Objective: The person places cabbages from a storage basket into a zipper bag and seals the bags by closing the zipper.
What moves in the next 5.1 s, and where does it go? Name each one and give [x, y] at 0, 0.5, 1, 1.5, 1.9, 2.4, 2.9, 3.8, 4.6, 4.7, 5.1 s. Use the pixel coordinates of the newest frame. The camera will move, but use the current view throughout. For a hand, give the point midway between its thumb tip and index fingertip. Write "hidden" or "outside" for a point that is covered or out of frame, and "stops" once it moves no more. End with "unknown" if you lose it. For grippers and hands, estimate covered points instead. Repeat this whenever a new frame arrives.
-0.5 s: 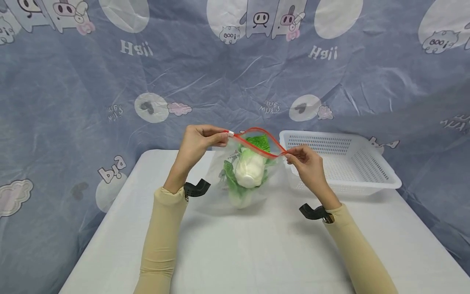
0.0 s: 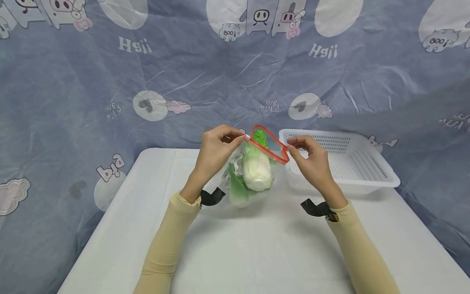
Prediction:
clear red-zipper bag with cabbages: [251, 170] [257, 174] [255, 174] [256, 174] [254, 173] [254, 174] [253, 176] [249, 174] [241, 167] [236, 162] [227, 160]
left hand: [251, 137] [264, 148] [256, 144] [258, 143] [257, 143] [253, 141] [249, 139] [240, 131] [222, 122] [217, 119] [225, 138]
right hand: [294, 145] [268, 150] [266, 153] [268, 153] [266, 152] [271, 156] [278, 160] [289, 168] [289, 169] [285, 163] [266, 148]

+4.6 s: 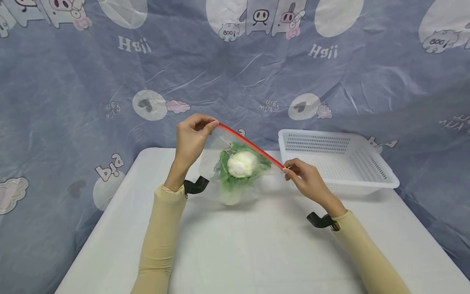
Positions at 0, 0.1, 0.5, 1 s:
clear red-zipper bag with cabbages: [239, 167] [235, 162] [226, 160] hidden
left hand: [221, 122] [216, 118] [223, 138] unknown
right hand: [289, 169] [284, 163] [265, 148] unknown

